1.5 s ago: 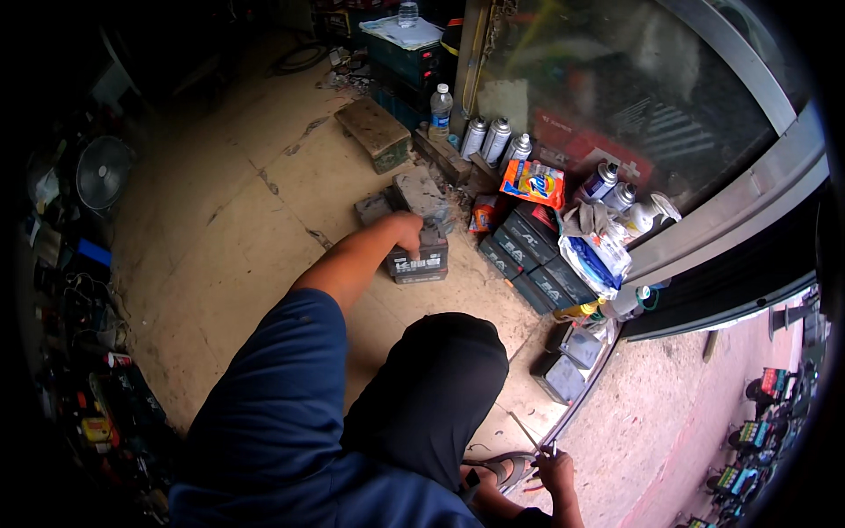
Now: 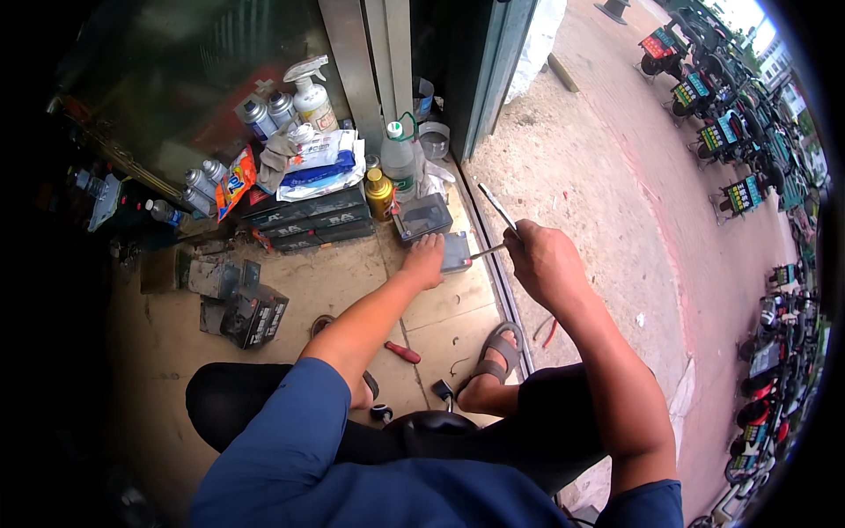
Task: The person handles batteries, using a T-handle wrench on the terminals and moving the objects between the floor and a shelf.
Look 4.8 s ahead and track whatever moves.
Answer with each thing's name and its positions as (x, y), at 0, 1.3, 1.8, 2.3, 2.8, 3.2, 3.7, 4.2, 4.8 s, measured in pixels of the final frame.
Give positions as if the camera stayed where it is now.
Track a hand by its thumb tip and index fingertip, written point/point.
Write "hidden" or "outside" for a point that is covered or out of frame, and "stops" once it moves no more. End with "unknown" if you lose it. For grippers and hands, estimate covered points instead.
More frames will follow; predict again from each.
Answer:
metal T-handle wrench: (502, 246) (484, 279) (485, 277) (467, 262) (464, 260) (455, 262) (476, 263) (486, 254) (485, 253)
small gray battery: (446, 252) (431, 297) (430, 297) (429, 296) (430, 296) (423, 297) stops
left hand: (442, 279)/(439, 235) (413, 317)/(432, 284) (421, 315)/(440, 282) (422, 302)/(428, 277) (423, 303)/(427, 278) (453, 284)/(451, 260) (477, 272)/(475, 268) (480, 267)/(478, 260) (475, 270)/(479, 260)
right hand: (514, 242)/(523, 246) (491, 276)/(499, 276) (493, 274)/(499, 275) (469, 256)/(480, 256) (465, 263)/(474, 256) (453, 272)/(467, 260) (484, 275)/(527, 220) (495, 242)/(496, 261) (472, 264)/(506, 213)

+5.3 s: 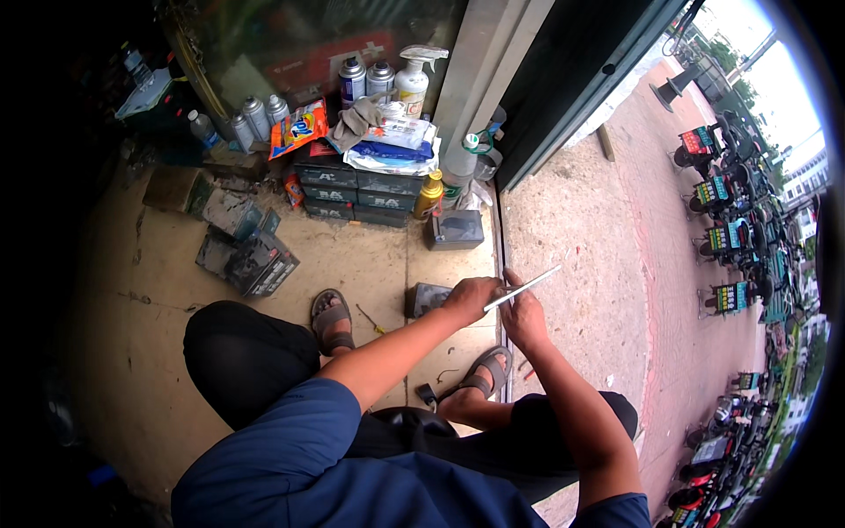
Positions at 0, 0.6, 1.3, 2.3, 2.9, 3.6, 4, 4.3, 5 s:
metal T-handle wrench: (512, 290) (512, 287) (512, 287) (503, 286) (508, 284) (520, 275) (517, 281) (510, 292) (544, 316)
left hand: (496, 294)/(499, 289) (492, 291)/(500, 284) (494, 287)/(501, 283) (473, 293)/(476, 275) (456, 302)/(464, 292) (457, 295)/(460, 293) (454, 278)/(457, 277) (451, 277)/(451, 278) (457, 323)/(444, 310)
right hand: (500, 294)/(507, 274) (499, 294)/(503, 276) (500, 289)/(503, 273) (495, 288)/(496, 284) (506, 280)/(502, 280) (524, 268)/(517, 268) (527, 265)/(521, 261) (519, 270)/(517, 260) (561, 287)/(566, 271)

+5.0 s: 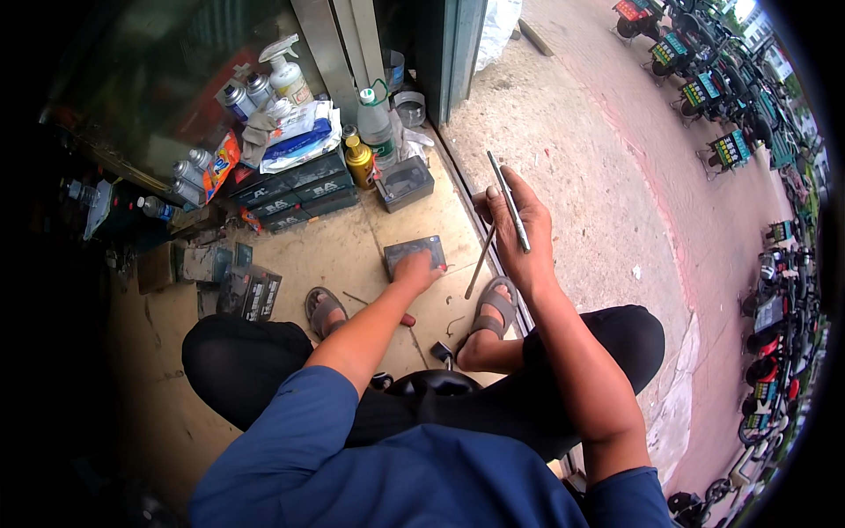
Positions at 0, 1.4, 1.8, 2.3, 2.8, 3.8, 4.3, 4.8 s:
metal T-handle wrench: (492, 230) (488, 260) (480, 258) (479, 259) (462, 260) (445, 260) (446, 249) (457, 253)
left hand: (442, 272)/(426, 263) (441, 281)/(426, 260) (441, 274)/(427, 260) (439, 272)/(426, 259) (417, 272)/(407, 237) (445, 262)/(444, 262) stops
right hand: (494, 192)/(500, 173) (495, 242)/(504, 250) (486, 242)/(493, 250) (482, 240)/(486, 246) (459, 259)/(467, 247) (430, 253)/(438, 198) (444, 275)/(446, 246) (444, 261)/(446, 254)

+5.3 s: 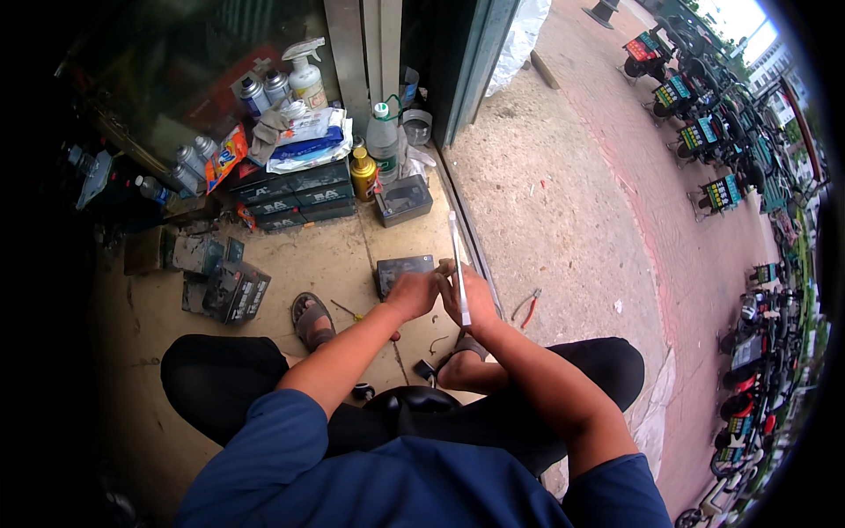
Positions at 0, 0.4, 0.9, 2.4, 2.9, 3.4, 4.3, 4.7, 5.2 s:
metal T-handle wrench: (454, 272) (455, 273) (450, 271) (468, 254) (506, 209) (621, 162) (579, 207) (554, 200) (561, 218)
left hand: (439, 283)/(437, 282) (444, 282)/(441, 275) (427, 290)/(425, 278) (430, 286)/(431, 286) (414, 236)/(414, 237) (302, 87)/(311, 82) (289, 418)/(288, 414) (102, 299)/(111, 306) (244, 243)/(246, 220)
right hand: (442, 278)/(445, 273) (442, 277)/(450, 273) (443, 279)/(450, 278) (460, 255)/(462, 258) (490, 206)/(489, 211) (624, 149)/(603, 148) (610, 188)/(595, 175) (598, 170)/(575, 163) (607, 179)/(569, 185)

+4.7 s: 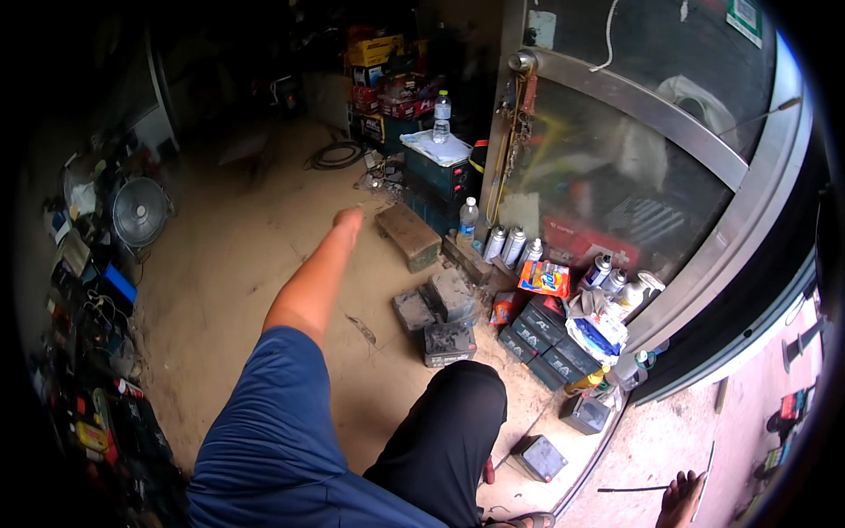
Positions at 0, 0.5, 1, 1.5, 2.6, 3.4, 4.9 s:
metal T-handle wrench: (660, 488) (665, 498) (643, 486) (664, 470) (687, 466) (610, 501) (609, 471)
small gray battery with red wire: (585, 413) (585, 413) (585, 413) (589, 414) (575, 429) (563, 448) (566, 449)
left hand: (365, 214)/(359, 222) (530, 353)/(536, 338) (572, 435)/(585, 417) (574, 427)/(594, 408) (569, 440)/(582, 396) (539, 470)/(565, 429) (552, 478)/(569, 434)
right hand: (698, 487)/(691, 475) (704, 490)/(684, 483) (641, 495)/(636, 485) (666, 482)/(658, 473) (692, 476)/(682, 468) (626, 497)/(621, 497) (616, 463)/(623, 461)

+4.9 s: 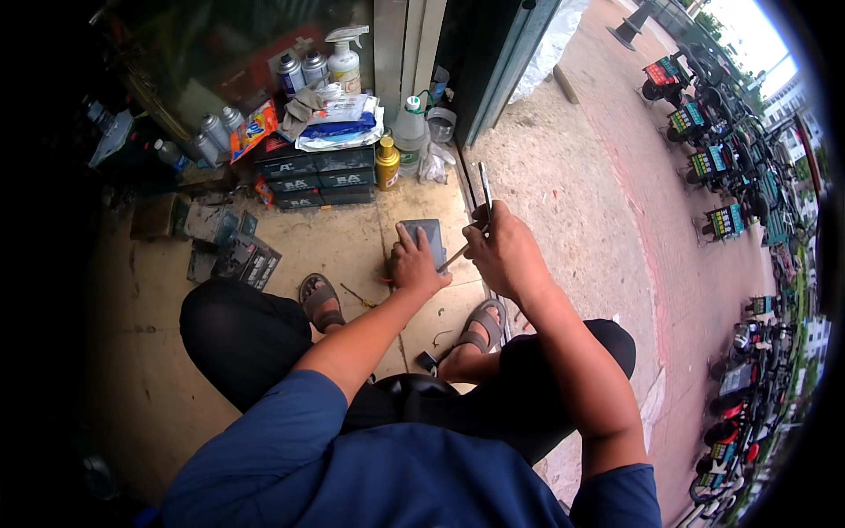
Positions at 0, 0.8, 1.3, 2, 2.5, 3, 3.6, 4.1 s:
metal T-handle wrench: (469, 244) (453, 239) (464, 252) (452, 236) (459, 243) (456, 240) (463, 241) (483, 236)
left hand: (446, 277)/(418, 228) (447, 267)/(445, 259) (446, 265)/(449, 263) (449, 262)/(448, 258) (447, 261)/(447, 254) (448, 265)/(447, 262) (434, 276)/(429, 268) (433, 272)/(431, 268)
right hand: (467, 230)/(475, 221) (469, 237)/(528, 176) (455, 264)/(458, 237) (450, 256)/(455, 248) (449, 258)/(450, 252) (451, 256)/(456, 253) (459, 247)/(462, 241) (487, 221)/(482, 218)

